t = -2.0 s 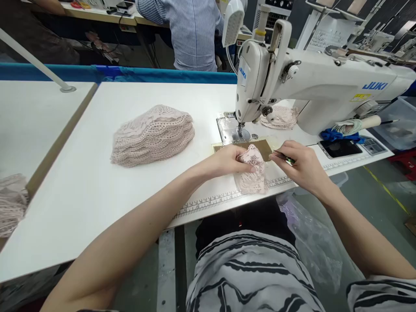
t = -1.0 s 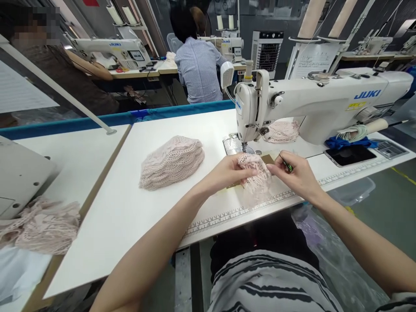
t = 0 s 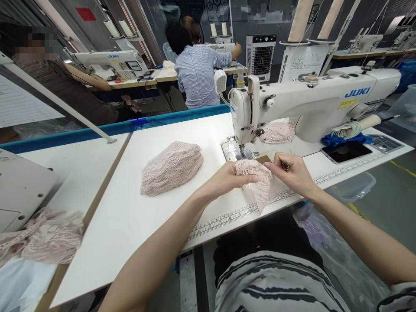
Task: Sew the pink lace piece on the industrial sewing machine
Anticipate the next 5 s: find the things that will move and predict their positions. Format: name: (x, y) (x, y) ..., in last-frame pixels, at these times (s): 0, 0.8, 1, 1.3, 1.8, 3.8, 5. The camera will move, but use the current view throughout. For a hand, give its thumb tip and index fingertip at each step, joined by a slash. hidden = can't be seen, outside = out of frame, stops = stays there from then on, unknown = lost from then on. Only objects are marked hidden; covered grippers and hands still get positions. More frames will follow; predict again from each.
pink lace piece: (258, 182) (265, 181) (264, 182) (255, 168) (264, 181) (261, 178) (246, 178)
green thread snips: (285, 166) (285, 161) (284, 162) (279, 162) (277, 161) hidden (277, 158)
left hand: (262, 179)/(256, 180) (266, 175)/(255, 186) (266, 176)/(246, 190) (264, 176)/(260, 177) (265, 169)/(265, 175) (255, 166)/(251, 174) (254, 163)/(250, 164)
right hand: (267, 163)/(284, 172) (268, 158)/(284, 170) (266, 158)/(282, 170) (262, 159)/(278, 170) (262, 158)/(275, 170) unknown

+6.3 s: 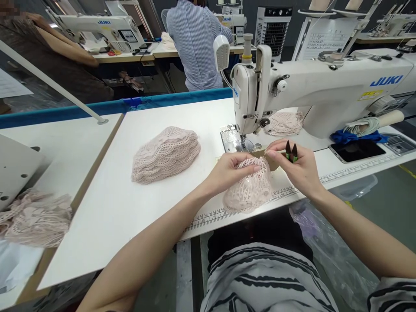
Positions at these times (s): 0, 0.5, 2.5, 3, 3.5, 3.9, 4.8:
pink lace piece: (250, 185) (249, 187) (239, 176) (239, 170) (243, 171) (250, 173) (263, 197)
green thread snips: (291, 153) (294, 146) (379, 171) (290, 155) (292, 154) (298, 151) (298, 151)
left hand: (264, 168)/(262, 170) (264, 170)/(265, 169) (249, 147)/(249, 150) (245, 144)/(245, 149) (244, 144)/(243, 149) (255, 151)/(252, 137) (261, 176)/(249, 177)
right hand: (268, 154)/(268, 156) (272, 146)/(275, 152) (343, 172)/(340, 158) (286, 155)/(281, 147) (289, 155)/(285, 147) (252, 173)/(251, 145) (273, 177)/(260, 167)

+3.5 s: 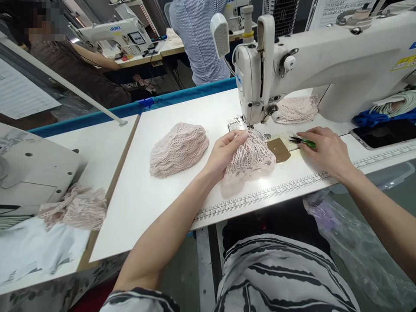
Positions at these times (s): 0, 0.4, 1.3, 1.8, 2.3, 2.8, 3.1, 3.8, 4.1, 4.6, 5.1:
pink lace piece: (250, 162) (256, 163) (271, 188) (276, 200) (269, 174) (270, 173) (270, 159) (265, 156) stops
green thread snips: (304, 142) (313, 137) stops
left hand: (250, 134)/(249, 139) (261, 140)/(258, 125) (267, 166)/(256, 168) (270, 166)/(259, 167) (256, 153)/(252, 155) (265, 180)/(260, 164) (266, 163)/(258, 146) (263, 157)/(253, 143) stops
right hand: (301, 143)/(297, 135) (258, 163)/(257, 135) (281, 167)/(267, 157) (293, 185)/(281, 170) (284, 153)/(278, 149) (309, 136)/(300, 137) (268, 140)/(257, 143) (267, 140)/(257, 139) (267, 139)/(257, 139) stops

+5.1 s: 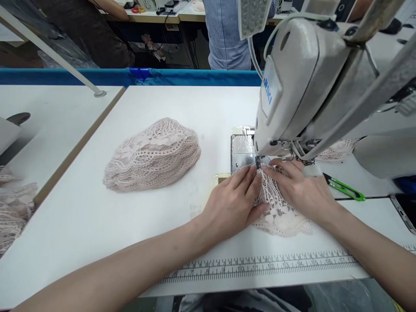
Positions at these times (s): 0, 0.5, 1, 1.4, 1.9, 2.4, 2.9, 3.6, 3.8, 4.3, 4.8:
pink lace piece: (274, 204) (275, 202) (263, 195) (261, 190) (264, 185) (274, 182) (276, 173) (268, 182) (267, 181) (268, 178) (267, 175)
left hand: (270, 206)/(261, 175) (268, 204)/(261, 173) (271, 234)/(256, 214) (249, 214)/(248, 214) (254, 202)/(253, 206) (262, 202)/(259, 195) (260, 183)/(250, 190) (263, 202)/(267, 194) (260, 205)/(268, 192) (259, 202)/(267, 188) (257, 194)/(266, 180)
right hand: (284, 176)/(265, 168) (286, 175)/(266, 164) (275, 218)/(275, 218) (276, 204)/(278, 212) (276, 205)/(274, 204) (294, 193)/(279, 194) (290, 176)/(296, 192) (284, 199)/(276, 201) (284, 198)/(272, 195) (286, 195)/(270, 192) (284, 188)/(269, 184)

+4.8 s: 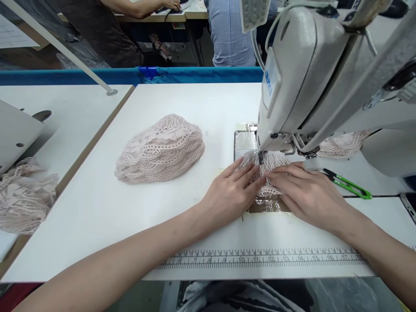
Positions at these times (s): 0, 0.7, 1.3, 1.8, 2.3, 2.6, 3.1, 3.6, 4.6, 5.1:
pink lace piece: (268, 172) (263, 168) (256, 165) (265, 168) (269, 168) (270, 164) (267, 170) (267, 171) (266, 163) (266, 164)
left hand: (257, 190)/(267, 177) (258, 184)/(263, 172) (259, 181)/(252, 185) (261, 182)/(254, 189) (259, 181)/(260, 175) (262, 174)/(256, 183) (261, 187)/(264, 184) (257, 191)/(266, 182) (256, 182)/(264, 172) (257, 187)/(263, 177)
right hand: (284, 185)/(270, 181) (275, 183)/(267, 175) (268, 185)/(266, 175) (279, 182)/(270, 172) (281, 175)/(270, 171) (283, 166)/(272, 165) (278, 187)/(270, 186) (280, 187)/(267, 186) (277, 176)/(266, 175) (278, 176)/(266, 174)

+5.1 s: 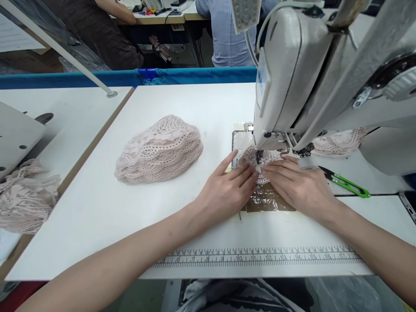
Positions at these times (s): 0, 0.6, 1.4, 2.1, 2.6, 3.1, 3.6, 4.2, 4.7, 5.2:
left hand: (255, 186)/(261, 176) (254, 186)/(262, 176) (252, 183)/(257, 175) (251, 184)/(260, 175) (254, 181)/(258, 175) (257, 173)/(260, 168) (256, 166)/(259, 171) (253, 186)/(261, 177) (255, 184)/(260, 175) (254, 179)/(259, 169)
right hand: (275, 175)/(263, 174) (271, 172)/(265, 168) (272, 164)/(265, 165) unknown

